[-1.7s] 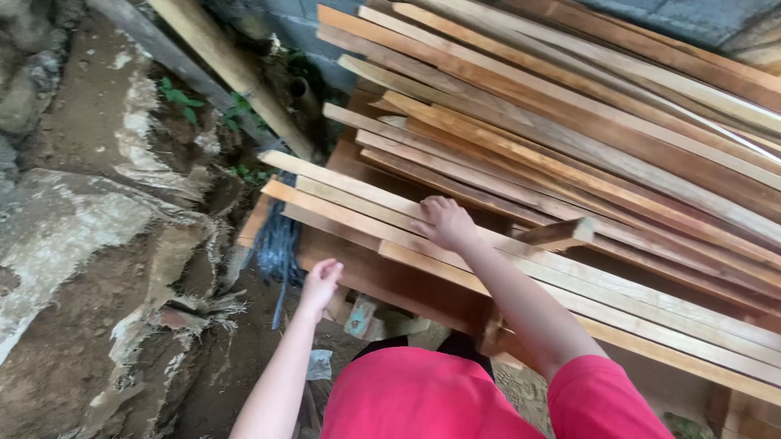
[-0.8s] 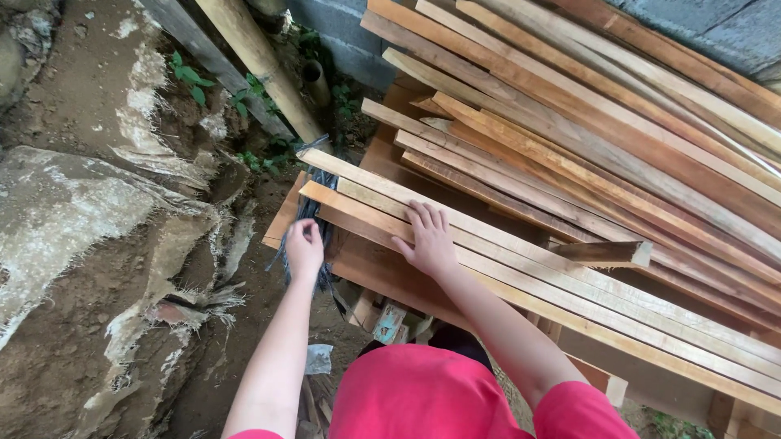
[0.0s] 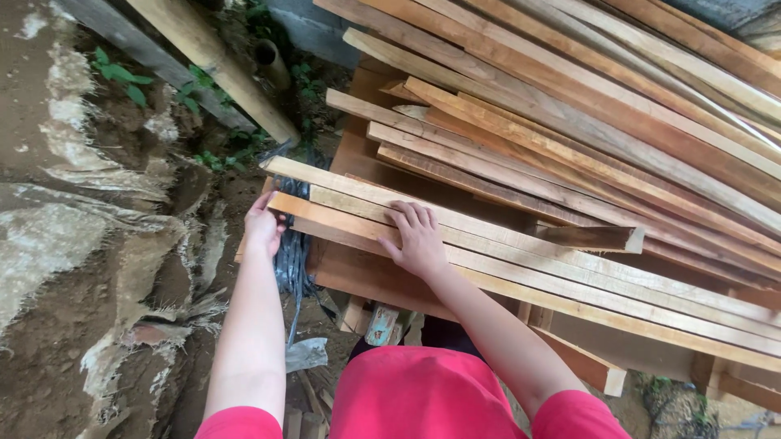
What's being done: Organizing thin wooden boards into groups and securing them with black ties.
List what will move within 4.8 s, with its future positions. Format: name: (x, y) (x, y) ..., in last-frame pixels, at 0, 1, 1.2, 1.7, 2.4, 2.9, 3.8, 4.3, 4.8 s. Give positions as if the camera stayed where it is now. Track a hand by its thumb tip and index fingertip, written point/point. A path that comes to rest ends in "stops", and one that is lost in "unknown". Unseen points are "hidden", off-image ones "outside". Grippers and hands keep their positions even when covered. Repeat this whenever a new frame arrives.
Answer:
black plastic tie: hidden hidden hidden (239, 233) (308, 276) (346, 261) (504, 213) (485, 211) (514, 244)
left hand: (273, 196)/(273, 192) (262, 197)/(265, 197) (248, 198)/(250, 201) (280, 224)/(268, 219) (302, 272)/(300, 271) (349, 307)/(355, 298) (404, 258)/(401, 262) (425, 276)/(438, 262) (419, 273)/(431, 259)
right hand: (379, 240)/(386, 212) (385, 223)/(391, 215) (384, 224)/(389, 214) (310, 269)/(313, 254) (330, 278)/(332, 267) (339, 264)/(339, 264) (508, 216)/(507, 221) (491, 215)/(486, 215) (495, 211)/(495, 228)

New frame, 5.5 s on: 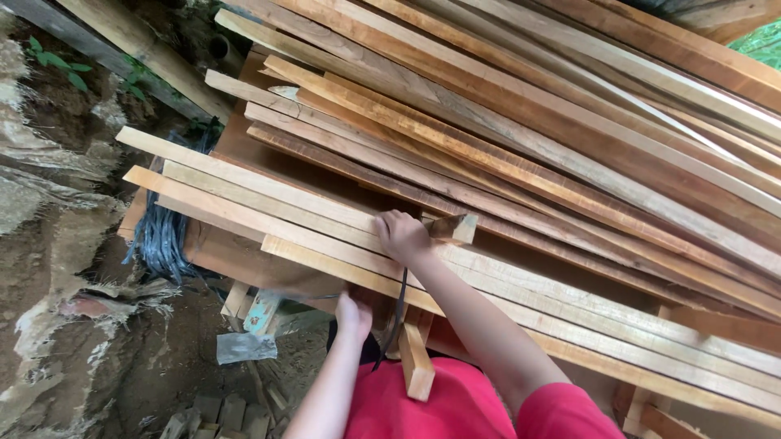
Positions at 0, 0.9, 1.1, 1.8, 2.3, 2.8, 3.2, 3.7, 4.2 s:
black plastic tie: (402, 287) (372, 270) (369, 245) (402, 214) (402, 206) (404, 198) (381, 196) (399, 193) (397, 204)
left hand: (341, 283)/(354, 282) (362, 279)/(363, 283) (372, 263)/(367, 275) (401, 242)/(395, 249) (403, 236)/(393, 246) (395, 212)/(395, 227) (388, 202)/(391, 219) (394, 211)/(396, 225) (393, 207)/(395, 224)
right hand: (376, 219)/(381, 225) (390, 255)/(393, 248) (380, 223)/(384, 216) (404, 196)/(394, 203) (401, 198)/(397, 205) (410, 198)/(400, 205) (396, 203)/(390, 208) (409, 193)/(397, 195) (395, 227)/(391, 214)

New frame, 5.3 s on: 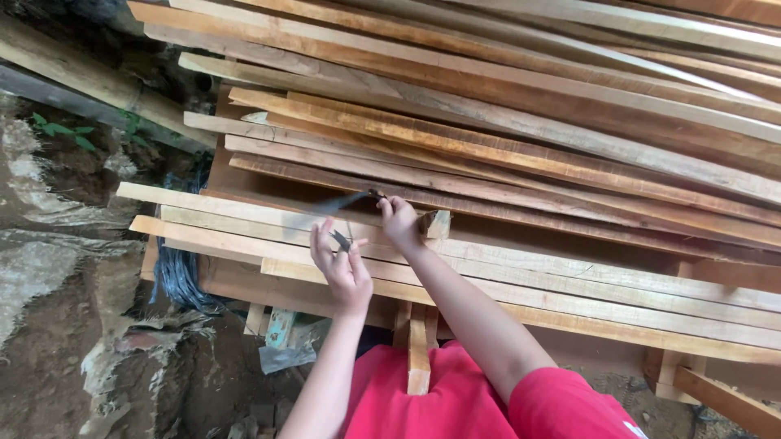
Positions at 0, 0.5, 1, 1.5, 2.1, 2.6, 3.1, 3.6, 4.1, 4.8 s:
black plastic tie: (360, 207) (366, 202) (366, 206) (370, 220) (364, 226) (357, 230) (362, 227) (360, 227) (366, 240) (374, 253)
left hand: (357, 240)/(368, 241) (377, 203)/(376, 215) (379, 199)/(377, 207) (355, 223)/(347, 218) (371, 227)/(370, 226) (370, 225)/(367, 225) (373, 223)/(368, 231) (366, 221)/(363, 230) (371, 231)/(373, 230) (367, 245)/(375, 238)
right hand: (383, 202)/(379, 208) (376, 218)/(370, 222) (369, 224)/(372, 230) (372, 218)/(374, 229) (367, 212)/(365, 219) (375, 229)/(365, 217) (372, 239)/(378, 232) (372, 228)/(380, 229) (374, 199)/(376, 209) (382, 202)/(386, 209)

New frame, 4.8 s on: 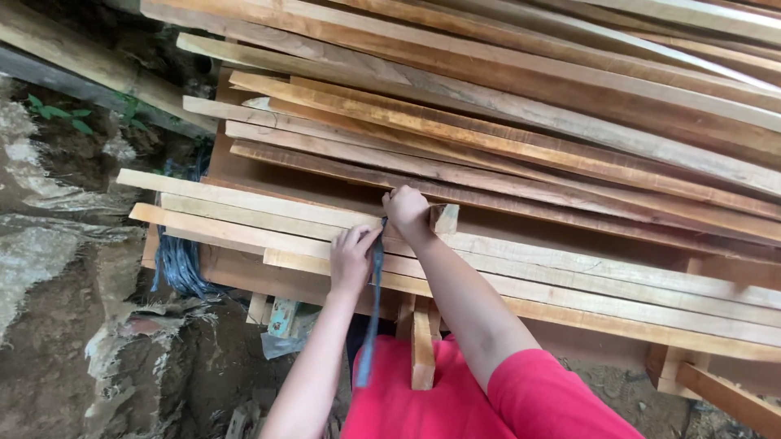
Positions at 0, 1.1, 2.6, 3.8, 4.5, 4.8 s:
black plastic tie: (379, 246) (388, 239) (375, 244) (379, 237) (376, 230) (376, 207)
left hand: (373, 240)/(382, 232) (383, 248)/(392, 249) (387, 230)/(390, 223) (379, 226)/(387, 222) (377, 216)/(382, 213) (380, 207)/(379, 213)
right hand: (388, 195)/(392, 202) (396, 197)/(395, 205) (394, 194)/(395, 204) (376, 209)/(379, 210) (385, 203)/(382, 205) (387, 202)/(381, 206)

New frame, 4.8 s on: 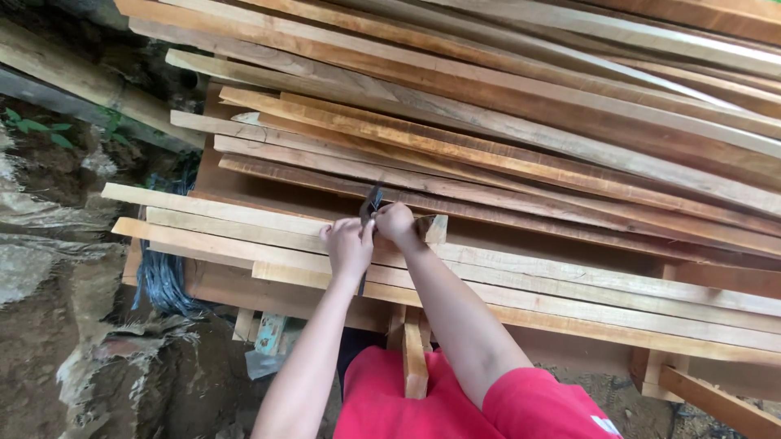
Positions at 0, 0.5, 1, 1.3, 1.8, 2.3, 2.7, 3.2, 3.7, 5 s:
black plastic tie: (369, 222) (377, 253) (364, 223) (365, 215) (369, 218) (373, 221) (374, 223) (373, 226) (372, 221) (368, 220)
left hand: (374, 222)/(372, 229) (374, 251)/(380, 241) (364, 209)/(364, 217) (372, 200)/(365, 216) (361, 223)/(364, 217) (365, 224)/(368, 221) (356, 228)/(357, 225) (362, 230)/(359, 228) (369, 222)/(362, 226) (372, 224)/(365, 222)

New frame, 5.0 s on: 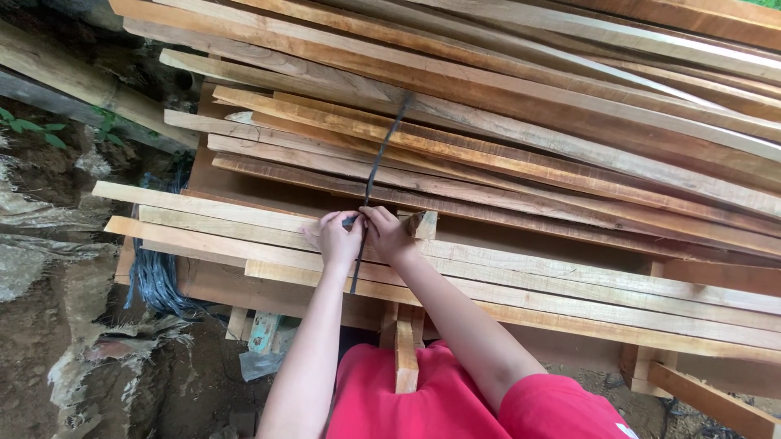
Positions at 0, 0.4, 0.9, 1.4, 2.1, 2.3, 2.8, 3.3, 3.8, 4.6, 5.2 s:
black plastic tie: (364, 215) (367, 215) (365, 218) (369, 222) (370, 229) (367, 228) (369, 228) (369, 226) (371, 231) stops
left hand: (367, 219)/(361, 217) (367, 220)/(362, 218) (369, 219)/(362, 216) (368, 220)/(361, 218) (368, 202)/(362, 201) (370, 198)/(364, 199) (372, 197)/(366, 199) (373, 195)/(367, 199) (372, 195)/(366, 198) (356, 251)/(345, 227) (257, 285)/(254, 267)
right hand: (366, 219)/(358, 208) (369, 216)/(363, 211) (369, 222)/(370, 221) (368, 228)/(374, 225) (377, 247)/(379, 244) (376, 246)/(384, 255) (377, 234)/(374, 246) (374, 243)/(369, 252) (378, 245)/(372, 256) (364, 267)/(370, 227) (271, 278)/(281, 249)

